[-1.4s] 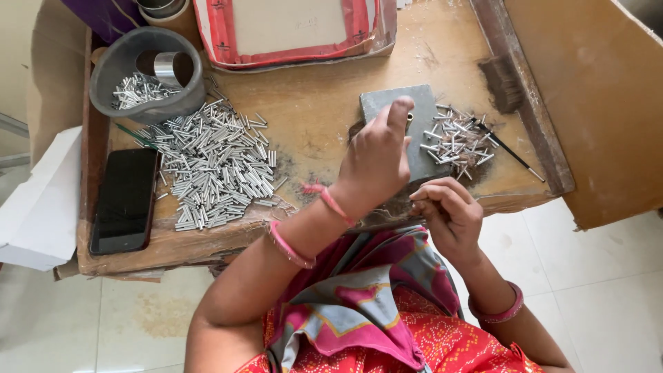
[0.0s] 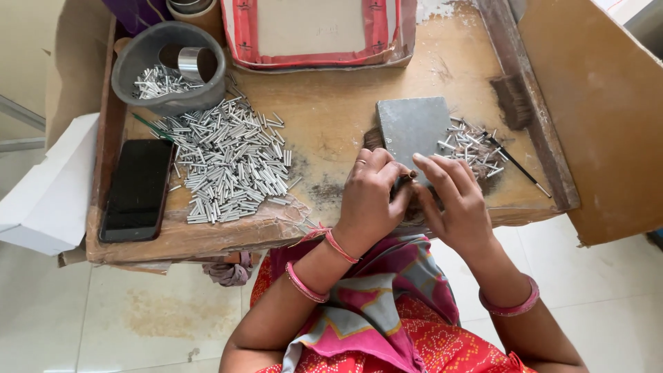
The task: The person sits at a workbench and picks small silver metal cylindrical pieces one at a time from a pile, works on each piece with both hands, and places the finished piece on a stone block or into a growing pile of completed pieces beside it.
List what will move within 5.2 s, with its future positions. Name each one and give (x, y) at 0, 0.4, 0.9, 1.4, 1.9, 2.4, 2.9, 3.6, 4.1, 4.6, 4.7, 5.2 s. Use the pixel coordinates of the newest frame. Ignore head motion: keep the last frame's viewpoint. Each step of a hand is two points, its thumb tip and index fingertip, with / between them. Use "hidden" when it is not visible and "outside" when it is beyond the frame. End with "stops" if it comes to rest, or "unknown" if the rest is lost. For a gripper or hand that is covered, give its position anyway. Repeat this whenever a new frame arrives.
tuft of brown bristles: (413, 175) (417, 179) (430, 173) (424, 190) (393, 182) (378, 201) (384, 220) (402, 209) (392, 209) (395, 206) (395, 204) (395, 215)
left hand: (407, 186)/(406, 175) (411, 185)/(407, 175) (425, 187)/(422, 163) (412, 196)/(416, 190) (367, 180)/(366, 178) (377, 206)/(372, 204) (329, 195)/(326, 187) (278, 178)/(273, 172) (319, 196)/(323, 183) (382, 220)/(387, 208) (381, 225)/(390, 211) (383, 229)/(392, 222)
right hand: (420, 183)/(419, 156) (425, 179)/(419, 160) (447, 170)/(444, 165) (431, 196)/(437, 183) (408, 185)/(411, 176) (385, 220)/(387, 197) (392, 218)/(396, 214) (408, 203)/(408, 204) (398, 206)/(402, 205) (409, 208)/(401, 208) (408, 210)/(403, 211) (409, 229)/(404, 219)

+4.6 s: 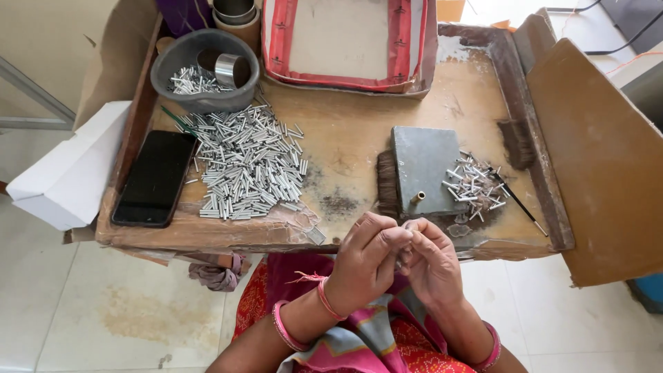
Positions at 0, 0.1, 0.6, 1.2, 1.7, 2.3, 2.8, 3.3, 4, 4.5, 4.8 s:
small silver metal tube: hidden hidden (401, 236) (409, 251) (419, 249) (418, 254) (420, 254) (424, 256) hidden hidden hidden
tuft of brown bristles: (406, 230) (406, 228) (406, 238) (414, 251) hidden hidden hidden hidden hidden hidden hidden
left hand: (396, 241)/(405, 229) (395, 246)/(407, 233) (396, 250)/(407, 243) (409, 256)/(398, 253) (407, 256)/(397, 250) (412, 256)/(402, 256) (417, 259)/(406, 260) (422, 262)/(411, 258) (393, 186)/(390, 173) (388, 178)/(385, 172) (384, 158)/(390, 155)
right hand: (419, 233)/(411, 232) (419, 235)/(414, 235) (418, 253)/(415, 243) (426, 254)/(423, 248) (416, 259)/(421, 229) (420, 254)/(424, 245) (424, 257)/(433, 247) (429, 259)/(438, 253) (455, 204)/(461, 202) (419, 190)/(414, 179) (420, 192)/(417, 182)

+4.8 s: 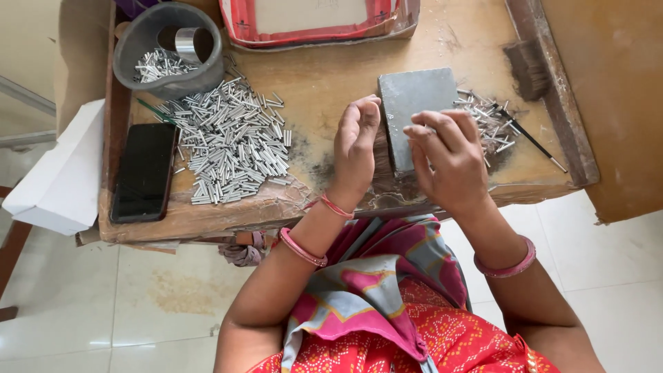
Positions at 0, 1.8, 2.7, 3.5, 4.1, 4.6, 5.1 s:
left hand: (370, 106)/(380, 102) (393, 136)/(372, 100) (367, 124)/(377, 123) (397, 147)/(395, 139) (393, 155)/(392, 148) (431, 193)/(436, 180) (423, 197)/(419, 196)
right hand: (414, 140)/(407, 129) (425, 183)/(421, 179) (404, 160)/(399, 147) (404, 151)/(403, 138) (407, 148)/(409, 141) (439, 194)/(432, 192) (431, 202)/(438, 186)

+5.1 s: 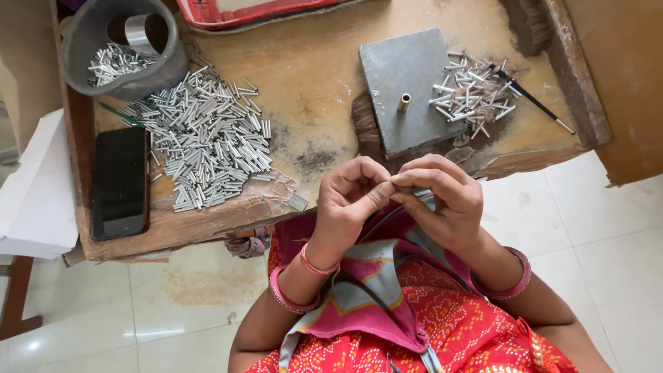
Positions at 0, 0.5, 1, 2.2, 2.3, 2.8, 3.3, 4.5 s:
tuft of brown bristles: (393, 182) (405, 184) (402, 183) hidden hidden (421, 173) (421, 179) hidden
left hand: (390, 186)/(384, 186) (291, 136)/(279, 123) (304, 151)/(302, 145) (403, 180)/(408, 164) (404, 184)/(407, 170) (408, 184)/(402, 183) (413, 186)/(400, 184) (414, 191)/(405, 189)
right hand: (398, 192)/(402, 175) (410, 182)/(412, 177) (408, 184)/(412, 176) (427, 159)/(417, 160) (427, 168)/(414, 162) (433, 180)/(430, 175) (431, 182)/(429, 179) (426, 188)/(429, 171)

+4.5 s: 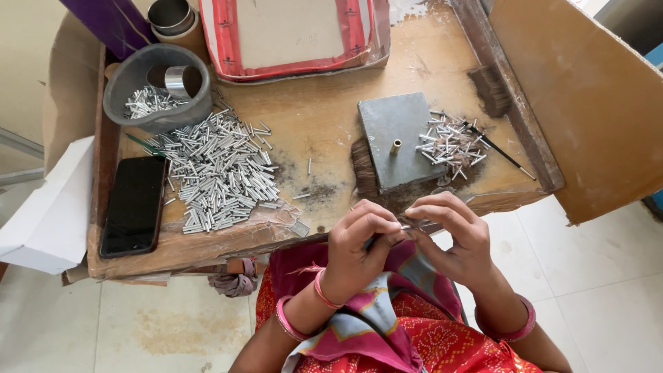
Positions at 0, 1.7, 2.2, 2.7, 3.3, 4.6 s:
small silver metal tube: (405, 227) hidden hidden hidden (347, 211) hidden
left hand: (401, 232)/(394, 229) (379, 225)/(378, 232) unknown

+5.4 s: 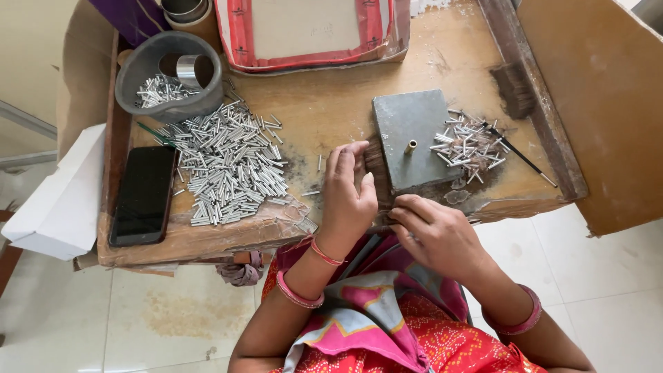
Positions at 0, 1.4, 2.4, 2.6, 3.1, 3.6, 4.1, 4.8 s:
small silver metal tube: (310, 193) (310, 193) (310, 193) (310, 193) (310, 193) (358, 202) (414, 213) (400, 216)
tuft of brown bristles: hidden (400, 216) (396, 210) (418, 205) (425, 207) (429, 209) (430, 210) (412, 215)
left hand: (366, 176)/(366, 146) (390, 217)/(392, 213) (389, 221)/(387, 218) (383, 213)/(383, 191) (370, 193)/(372, 183) (338, 197)/(342, 191) (430, 212)/(433, 203) (407, 225)/(416, 219)
right hand: (397, 227)/(395, 214) (405, 216)/(408, 212) (400, 225)/(398, 213) (425, 206)/(426, 199) (433, 205)/(435, 199) (436, 206)/(439, 202) (444, 210)/(436, 209) (430, 230)/(423, 221)

